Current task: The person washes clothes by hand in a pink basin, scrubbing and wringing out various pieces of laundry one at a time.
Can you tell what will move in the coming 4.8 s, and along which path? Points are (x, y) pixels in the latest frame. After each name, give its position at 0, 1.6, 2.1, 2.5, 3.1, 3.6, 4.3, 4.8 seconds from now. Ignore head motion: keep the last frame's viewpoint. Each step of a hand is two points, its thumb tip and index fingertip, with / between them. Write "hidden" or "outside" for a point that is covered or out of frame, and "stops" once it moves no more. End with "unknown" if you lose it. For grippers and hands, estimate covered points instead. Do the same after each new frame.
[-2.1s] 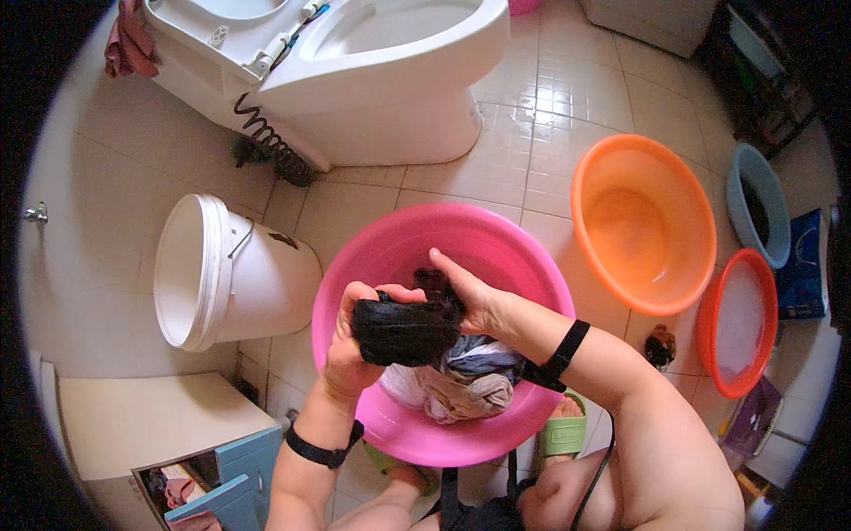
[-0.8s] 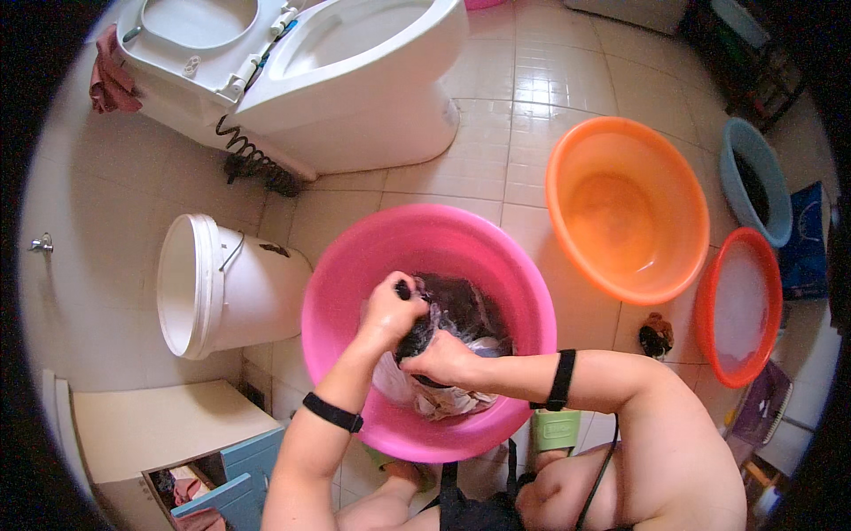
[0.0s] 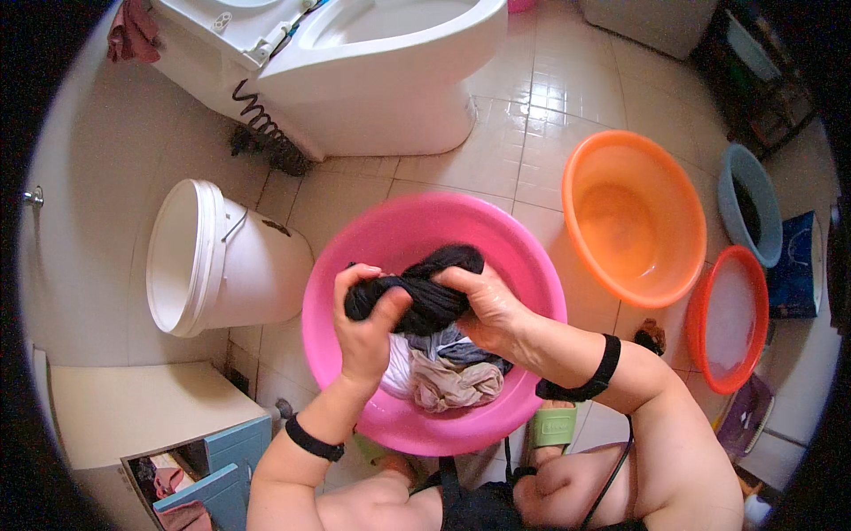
black garment: (415, 295) (406, 281) (433, 378) (491, 299) (617, 212) stops
beige garment: (455, 384) (455, 384) (455, 384) (455, 384) (436, 374) (352, 362) (430, 268) (423, 277)
grey and lavender garment: (455, 348) (455, 348) (455, 348) (456, 341) (458, 333) (441, 359) (405, 359) (405, 359)
left hand: (406, 294)/(378, 274) (359, 253)/(390, 264) (461, 345)/(441, 367) (476, 294)/(476, 317) (435, 352)/(429, 333) (450, 344)/(451, 307) (441, 302)/(435, 282) (428, 323)/(418, 281)
right hand: (437, 277)/(429, 262) (423, 276)/(438, 250) (394, 446)/(395, 438) (441, 389)/(437, 386) (464, 387)/(460, 372) (376, 366)/(397, 343) (465, 274)/(457, 251) (440, 298)/(446, 265)

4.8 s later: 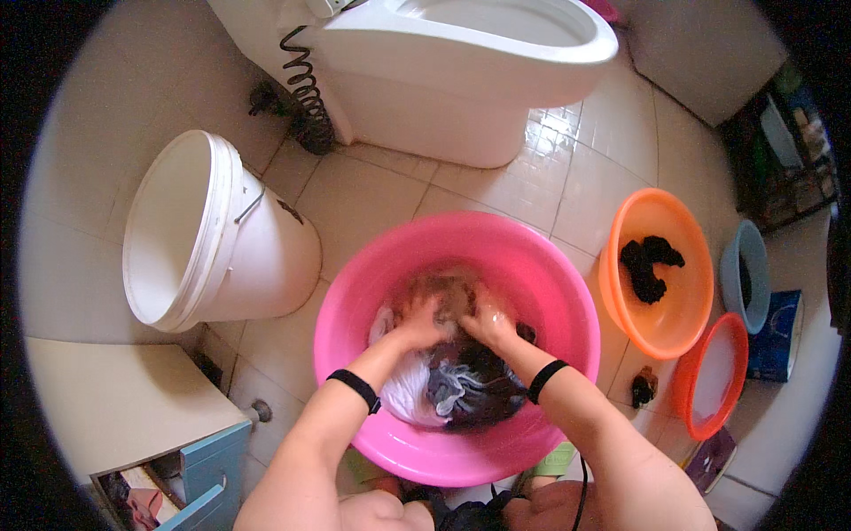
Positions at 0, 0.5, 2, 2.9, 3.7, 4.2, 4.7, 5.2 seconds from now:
beige garment: (449, 295) (440, 309) (446, 339) (451, 323) (433, 312) (445, 340) (443, 340) (435, 334)
grey and lavender garment: (465, 388) (465, 388) (465, 388) (482, 395) stops
left hand: (444, 342)/(439, 296) (429, 293)/(445, 300) (421, 369)/(405, 331) (415, 345)/(411, 334) (367, 271)/(367, 274) (398, 351)/(402, 327) (402, 352)/(398, 333) (379, 320)/(391, 318)
right hand: (464, 320)/(475, 287) (422, 326)/(430, 314) (479, 329)/(491, 313) (505, 388)/(507, 370) (517, 308)/(514, 297) (472, 305)/(461, 285) (503, 333)/(496, 323) (473, 337)/(466, 311)

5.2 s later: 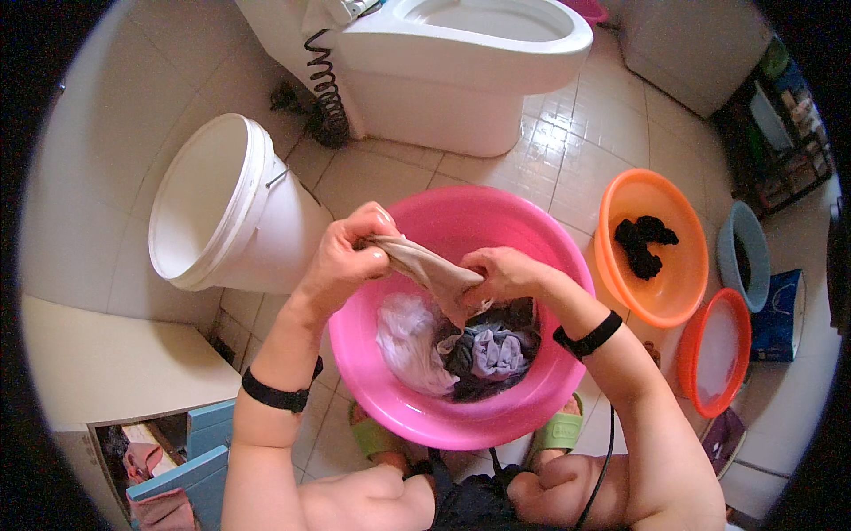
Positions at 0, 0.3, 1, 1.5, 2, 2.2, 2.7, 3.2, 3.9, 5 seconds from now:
beige garment: (432, 272) (423, 250) (417, 239) (461, 243) (496, 185) (469, 241) (448, 293) (449, 282) (447, 273) (441, 270)
left hand: (383, 257)/(394, 253) (352, 245)/(361, 225) (375, 253)/(379, 216) (434, 251)/(425, 204) (428, 249)/(428, 218) (416, 270)/(418, 244) (449, 318)/(442, 286) (451, 273)/(449, 271) (434, 275)/(420, 252) (428, 252)/(443, 260)
right hand: (470, 294)/(463, 272) (504, 221)/(517, 224) (470, 232)/(444, 197) (464, 232)/(463, 199) (562, 150)/(572, 126) (501, 234)/(510, 209) (459, 306)/(462, 273) (475, 276)/(486, 267) (467, 267)/(477, 244) (422, 279)/(427, 259)

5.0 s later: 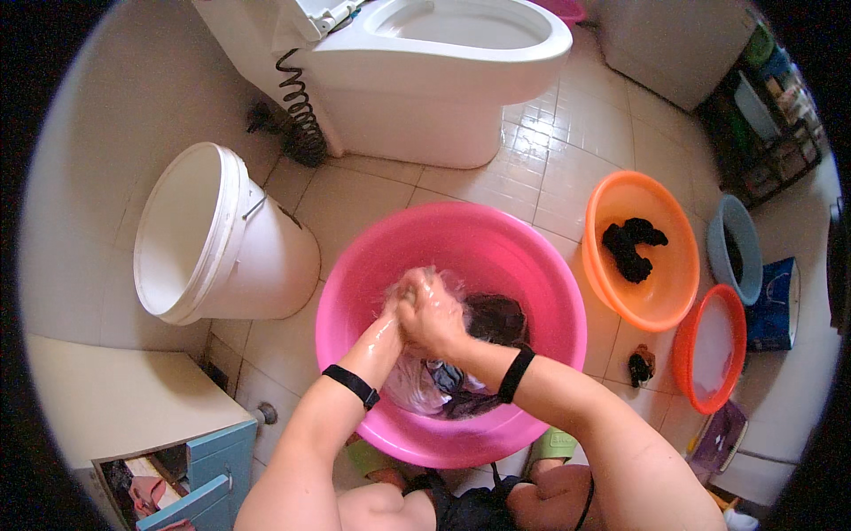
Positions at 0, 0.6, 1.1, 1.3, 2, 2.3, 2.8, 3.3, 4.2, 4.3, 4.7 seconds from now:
beige garment: (423, 289) (442, 298) (418, 297) (398, 300) (434, 296) (441, 288) (427, 308) (422, 299) (412, 294) (428, 291) (409, 296)
left hand: (410, 271)/(426, 277) (431, 327)/(424, 293) (424, 263)/(442, 278) (403, 275)/(418, 285) (424, 321)/(413, 287) (438, 287)/(428, 282) (408, 286)/(409, 283) (473, 359)/(464, 322) (427, 309)/(434, 321) (428, 304)/(439, 316) (415, 284)/(434, 288)
right hand: (404, 301)/(408, 281) (458, 312)/(457, 288) (420, 312)/(431, 295) (388, 314)/(396, 297) (444, 301)/(454, 272) (444, 297)/(454, 279) (437, 287)/(450, 277) (449, 290)/(456, 278) (464, 328)/(454, 301) (467, 318)/(464, 291) (404, 331)/(411, 318)

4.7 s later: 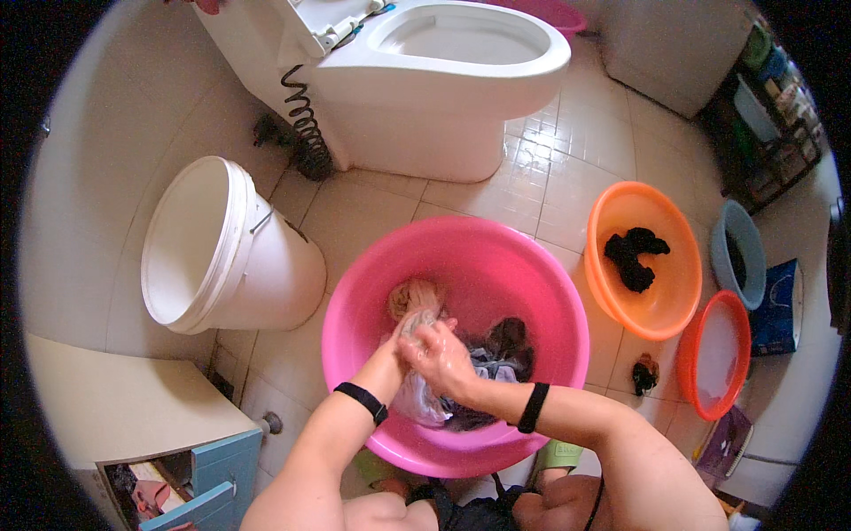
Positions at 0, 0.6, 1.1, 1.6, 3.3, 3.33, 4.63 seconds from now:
beige garment: (418, 308) (460, 327) (449, 307) (443, 307) (438, 281) (434, 276) (455, 296)
left hand: (424, 296)/(442, 300) (454, 351)/(461, 348) (415, 298)/(412, 285) (441, 326)/(440, 309) (413, 276)/(423, 261) (407, 274)/(417, 261) (446, 325)/(434, 281)
right hand: (412, 342)/(419, 330) (457, 322)/(444, 311) (478, 277)/(479, 272) (461, 330)/(456, 298) (466, 291)/(461, 269) (473, 284)/(468, 263) (457, 302)/(450, 290)

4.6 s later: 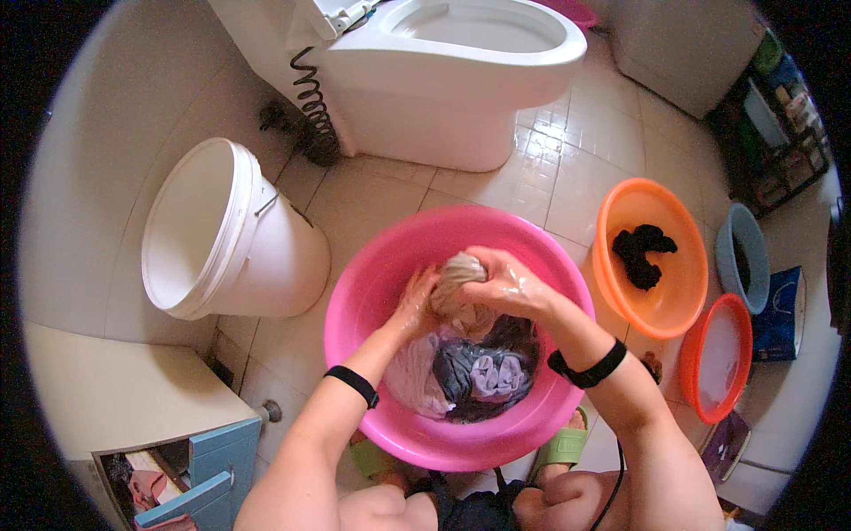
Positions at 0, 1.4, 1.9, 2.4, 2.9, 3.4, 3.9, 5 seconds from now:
beige garment: (460, 289) (431, 301) (445, 300) (442, 299) (419, 304) (424, 307) (434, 316) (438, 297)
left hand: (449, 319)/(439, 273) (421, 268)/(447, 278) (437, 303)/(420, 276) (456, 320)/(449, 297) (422, 289)/(437, 294) (476, 316)/(441, 306) (479, 347)/(475, 346) (455, 311)/(441, 304)
right hand: (462, 295)/(456, 283) (427, 303)/(435, 292) (479, 282)/(490, 269) (477, 300)/(484, 286) (409, 327)/(422, 323) (470, 320)/(479, 292) (482, 316)/(483, 283) (470, 325)/(473, 288)

